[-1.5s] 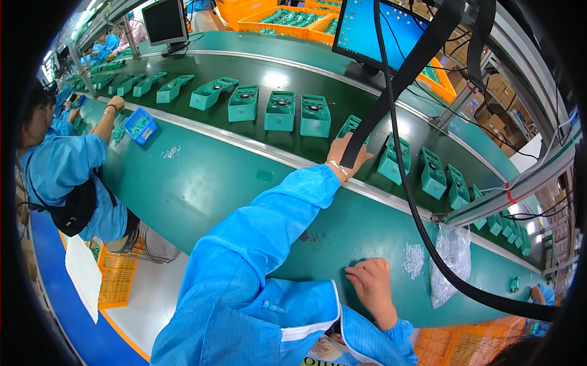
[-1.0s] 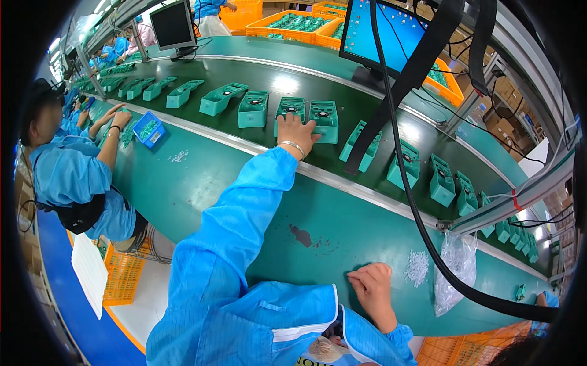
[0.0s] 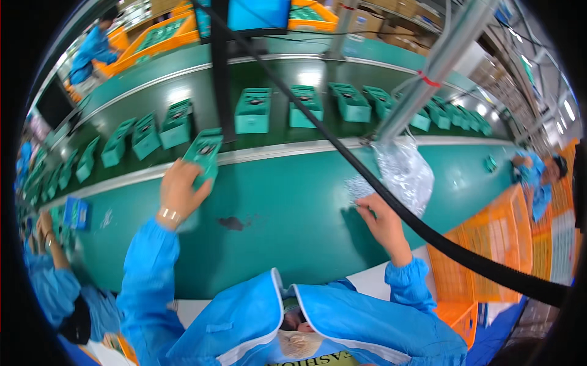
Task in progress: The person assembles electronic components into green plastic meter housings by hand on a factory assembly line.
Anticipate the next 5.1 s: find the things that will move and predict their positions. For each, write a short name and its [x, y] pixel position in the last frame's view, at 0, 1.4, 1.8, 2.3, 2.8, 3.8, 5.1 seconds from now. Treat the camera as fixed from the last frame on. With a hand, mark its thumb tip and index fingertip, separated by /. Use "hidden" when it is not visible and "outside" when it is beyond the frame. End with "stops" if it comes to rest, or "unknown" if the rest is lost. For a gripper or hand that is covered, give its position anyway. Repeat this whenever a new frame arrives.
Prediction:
green plastic meter housing: [203, 157] [230, 240] [226, 240] [232, 243] [230, 246] stops
left hand: [208, 183]/[199, 175] [225, 291]/[223, 284] [222, 290]/[220, 283] [232, 292]/[233, 283] [234, 291]/[233, 286] [225, 292]/[226, 284] [217, 288]/[214, 282]
right hand: [358, 211]/[358, 204] [347, 186]/[348, 184] [344, 186]/[341, 184] [283, 206]/[282, 203] [237, 219]/[235, 217] [321, 181]/[319, 178] [290, 206]/[289, 203]

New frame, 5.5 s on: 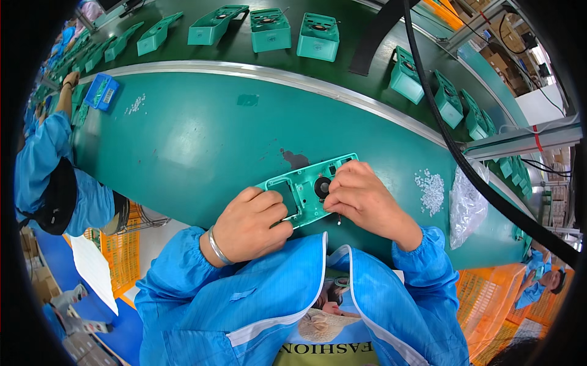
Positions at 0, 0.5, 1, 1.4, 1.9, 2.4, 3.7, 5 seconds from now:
green plastic meter housing: [310, 191] [302, 191] [300, 192] [301, 183] [375, 64] [396, 62] stops
green plastic meter housing: [318, 37] [318, 37] [318, 37] [318, 37] [318, 37] [325, 30] [303, 64] [234, 127]
green plastic meter housing: [271, 30] [271, 30] [271, 30] [271, 30] [271, 30] [271, 30] [265, 49] [201, 109]
left hand: [280, 235]/[277, 230] [279, 233]/[275, 229] [279, 231]/[275, 228] [287, 223]/[283, 220] [385, 107]/[377, 100] [364, 61]/[359, 50] [284, 88]/[276, 77] [234, 178]/[225, 160]
right hand: [329, 212]/[330, 207] [325, 209]/[325, 205] [321, 208]/[322, 206] [332, 195]/[330, 187] [385, 192]/[387, 185] [377, 195]/[379, 188] [369, 210]/[373, 206] [402, 168]/[405, 166]

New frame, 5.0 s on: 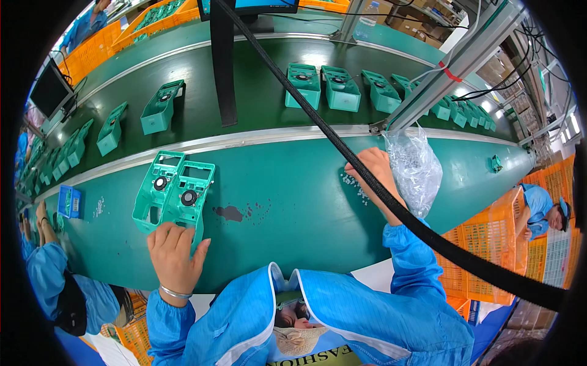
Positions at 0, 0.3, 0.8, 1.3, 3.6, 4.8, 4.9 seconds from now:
green plastic meter housing: [188, 201] [192, 206] [236, 227] [234, 228] [236, 226] [234, 223] [230, 209]
left hand: [205, 242]/[192, 230] [207, 248]/[200, 240] [253, 268]/[250, 259] [253, 269]/[250, 260] [245, 267]/[243, 258] [243, 262]/[241, 256] [234, 247]/[232, 241]
right hand: [349, 171]/[350, 169] [348, 173]/[348, 170] [263, 203]/[262, 198] [255, 198]/[256, 198] [276, 230]/[274, 227] [263, 231]/[257, 227] [273, 218]/[264, 209]

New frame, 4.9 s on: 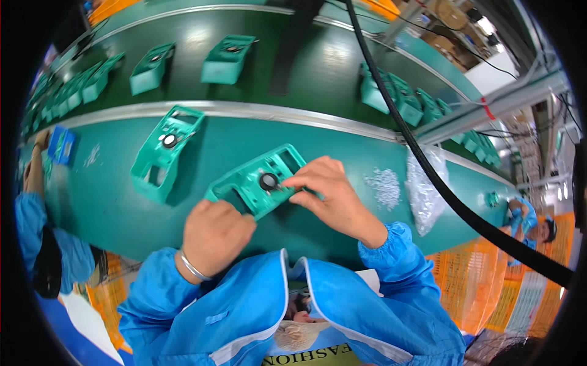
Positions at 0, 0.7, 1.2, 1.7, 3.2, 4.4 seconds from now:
green plastic meter housing: [258, 185] [304, 52] [316, 60] stops
green plastic meter housing: [167, 152] [167, 152] [167, 152] [158, 149] [233, 205] [206, 70]
green plastic meter housing: [227, 59] [227, 59] [227, 59] [227, 59] [227, 59] [270, 75]
left hand: [246, 226]/[247, 220] [309, 66]/[301, 63] [191, 126]/[189, 108] [152, 177]/[142, 163] [231, 252]/[228, 249] [219, 93]/[208, 95]
right hand: [295, 203]/[289, 192] [371, 163]/[374, 161] [372, 169]/[373, 167] [372, 168]/[373, 168] [264, 216]/[260, 212] [280, 124]/[281, 96]

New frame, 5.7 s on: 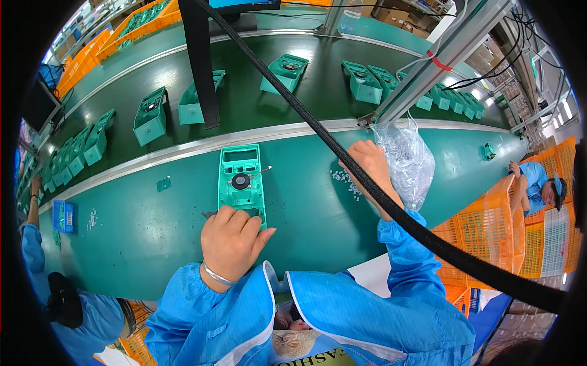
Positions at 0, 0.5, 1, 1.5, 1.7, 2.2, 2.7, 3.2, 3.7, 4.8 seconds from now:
green plastic meter housing: [241, 187] [238, 188] [231, 194] [218, 219] [216, 220] [211, 221] [214, 224] [213, 221] [214, 219] [144, 108]
green plastic meter housing: [150, 116] [150, 116] [150, 116] [150, 116] [150, 116] [150, 116] [150, 116] [150, 116] [150, 116] [157, 191]
left hand: [268, 235]/[256, 227] [269, 236]/[252, 233] [254, 241]/[243, 242] [236, 261]/[228, 258] [235, 263]/[227, 260] [230, 262]/[227, 259] [236, 259]/[228, 258] [232, 259]/[226, 259] [232, 259]/[225, 258] [159, 114]/[152, 119]
right hand: [344, 163]/[344, 162] [345, 166]/[345, 164] [342, 163]/[342, 164] [252, 226]/[249, 222] [253, 221]/[251, 217] [254, 222]/[248, 219] [257, 220]/[254, 216] [253, 222]/[251, 220] [252, 221]/[250, 218] [221, 226]/[214, 210]

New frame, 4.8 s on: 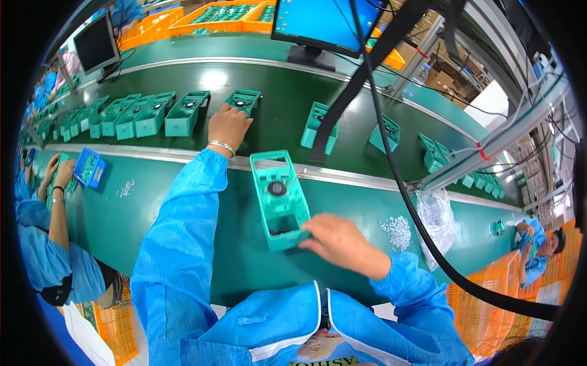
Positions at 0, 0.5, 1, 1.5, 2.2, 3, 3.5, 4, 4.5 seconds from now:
green plastic meter housing: [280, 199] [302, 227] [296, 222] [295, 223] [283, 233] [257, 240] stops
left hand: [249, 120]/[240, 122] [291, 208]/[285, 201] [292, 264]/[284, 260] [291, 265]/[281, 264] [276, 275]/[273, 272] [263, 280]/[260, 276] [262, 280]/[260, 275] unknown
right hand: [302, 245]/[303, 230] [299, 278]/[296, 256] [388, 215]/[389, 215] [382, 220]/[383, 219] [341, 229]/[343, 225] [293, 249]/[293, 247] stops

